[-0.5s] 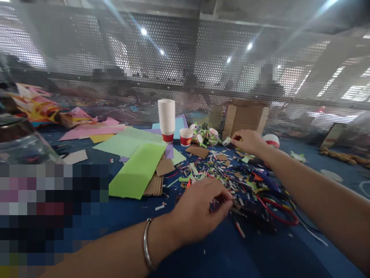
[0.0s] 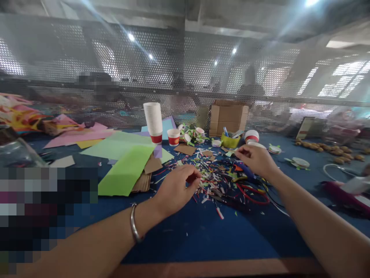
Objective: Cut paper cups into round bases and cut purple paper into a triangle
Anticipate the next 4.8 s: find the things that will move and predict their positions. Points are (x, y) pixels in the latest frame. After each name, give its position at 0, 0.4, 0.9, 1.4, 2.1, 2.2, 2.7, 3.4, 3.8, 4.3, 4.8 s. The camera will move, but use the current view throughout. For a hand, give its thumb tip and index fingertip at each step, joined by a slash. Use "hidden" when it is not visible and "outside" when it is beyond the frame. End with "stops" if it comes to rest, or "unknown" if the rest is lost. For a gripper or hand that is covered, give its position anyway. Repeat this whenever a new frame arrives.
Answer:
red and white paper cup: (173, 137) (173, 137) (173, 137) (173, 137) (173, 137) (173, 137) (173, 137) (173, 137) (173, 137) (175, 137) (182, 129)
small white paper cup base: (216, 143) (216, 143) hidden hidden hidden (212, 125) (190, 124) hidden hidden hidden hidden
left hand: (199, 178)/(199, 180) (218, 145)/(220, 144) (226, 144)/(225, 138) unknown
right hand: (235, 153)/(236, 156) (239, 152)/(240, 156) (242, 152)/(241, 156) (239, 154)/(239, 158) (238, 154)/(238, 159) (239, 155)/(238, 159) (237, 155)/(237, 160) (236, 157)/(237, 162) stops

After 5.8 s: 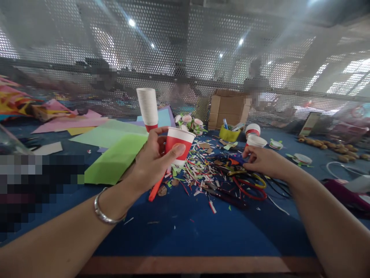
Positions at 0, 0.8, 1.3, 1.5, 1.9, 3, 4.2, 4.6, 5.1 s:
red and white paper cup: (179, 146) (180, 148) (178, 145) (173, 140) (159, 128) (187, 138) (194, 142) (194, 141) (201, 147)
scissors with red and yellow handles: (232, 172) (232, 172) (236, 174) (234, 173) (226, 172) (224, 160) (211, 179) (211, 179) (215, 174)
left hand: (183, 147)/(171, 131) (184, 152)/(173, 134) (184, 148)/(170, 131) (179, 141)/(165, 126) (161, 125)/(152, 125) (184, 146)/(179, 141) (191, 154)/(179, 142) (191, 155)/(178, 141) (197, 162)/(187, 146)
right hand: (244, 165)/(244, 160) (246, 160)/(249, 159) (245, 180)/(243, 179) (248, 184)/(244, 180) (230, 182)/(230, 176) (225, 168)/(217, 167) (212, 182)/(205, 187) (209, 181)/(213, 200) (211, 174)/(208, 190)

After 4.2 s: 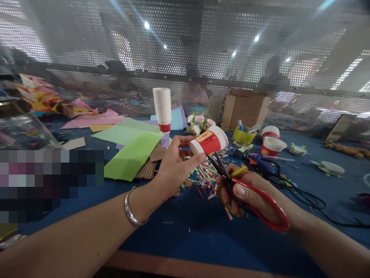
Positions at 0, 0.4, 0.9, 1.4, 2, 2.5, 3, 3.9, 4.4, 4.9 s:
red and white paper cup: (210, 142) (210, 141) (218, 148) (212, 143) (212, 144) (212, 147) (220, 152) (223, 156) (220, 155) (223, 155)
left hand: (208, 154)/(195, 141) (208, 156)/(194, 141) (215, 164)/(204, 146) (211, 159)/(197, 140) (211, 159)/(195, 144) (210, 162)/(196, 147) (217, 168)/(203, 153) (211, 172)/(212, 162) (212, 153)/(202, 157) (220, 165)/(205, 159)
right hand: (233, 186)/(221, 190) (229, 184)/(231, 205) (232, 177)/(224, 194) (229, 176)/(234, 202) (227, 176)/(237, 207) (221, 176)/(231, 207) (220, 172)/(233, 202) (217, 177)/(235, 214) (209, 183)/(229, 199) (211, 184)/(233, 201)

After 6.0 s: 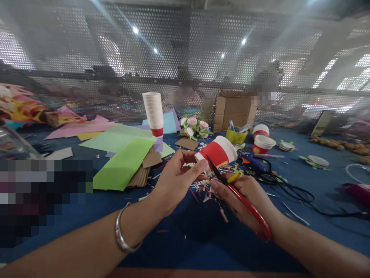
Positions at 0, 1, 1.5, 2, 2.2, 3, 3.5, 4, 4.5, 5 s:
left hand: (208, 159)/(198, 158) (207, 175)/(207, 167) (211, 164)/(199, 159) (210, 174)/(203, 163) (209, 173)/(205, 160) (206, 158)/(198, 158) (213, 170)/(200, 162) (211, 170)/(201, 162) (210, 178)/(209, 165) (209, 178)/(212, 167)
right hand: (207, 184)/(231, 203) (207, 190)/(227, 208) (207, 186)/(226, 201) (209, 189)/(234, 212) (210, 186)/(234, 212) (211, 182)/(221, 197) (208, 189)/(222, 200) (210, 186)/(219, 199) (209, 190)/(229, 213) (211, 188)/(223, 208)

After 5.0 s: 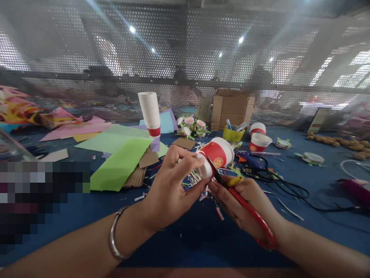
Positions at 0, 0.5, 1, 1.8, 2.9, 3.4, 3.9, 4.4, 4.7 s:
red and white paper cup: (215, 155) (212, 157) (210, 157) (211, 157) (211, 162) stops
round paper cup base with red edge: hidden hidden hidden hidden (191, 157) (198, 161) (210, 176) (208, 178) (201, 168)
scissors with red and yellow handles: (223, 182) (219, 181) (218, 181) (218, 180) (226, 169) (227, 170) (230, 166) stops
left hand: (204, 177)/(206, 166) (205, 171)/(196, 162) (206, 172)/(197, 164) (204, 174)/(199, 163) (193, 154)/(190, 145) (201, 171)/(195, 148) (214, 194)/(212, 162) (221, 201)/(209, 167) (217, 187)/(198, 159)
right hand: (205, 187)/(218, 206) (203, 186)/(216, 200) (202, 186)/(222, 208) (203, 184)/(227, 211) (209, 175)/(227, 186) (209, 183)/(218, 180) (210, 178)/(219, 175) (212, 178)/(220, 175) (215, 182)/(222, 176)

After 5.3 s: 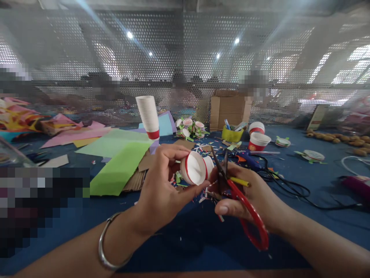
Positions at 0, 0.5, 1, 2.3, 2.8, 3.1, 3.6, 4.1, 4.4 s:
round paper cup base with red edge: (194, 168) (196, 174) (198, 178) (198, 175) (198, 175) (198, 175) (196, 178) (196, 182) (196, 182)
scissors with red and yellow handles: (227, 178) (219, 181) (222, 182) (222, 180) (223, 180) (223, 180) (224, 182) stops
left hand: (207, 184)/(187, 157) (205, 188)/(192, 162) (212, 191)/(193, 167) (219, 194)/(193, 173) (218, 193)/(194, 173) (215, 195)/(194, 175) (209, 197)/(191, 177) (210, 202)/(192, 180) (208, 203)/(194, 181)
right hand: (210, 210)/(212, 183) (206, 200)/(212, 187) (214, 186)/(219, 185) (219, 182)/(228, 192) (221, 180)/(226, 190) (223, 180)/(223, 186) (221, 181)/(225, 190) (223, 183)/(223, 188) (223, 183)/(219, 184)

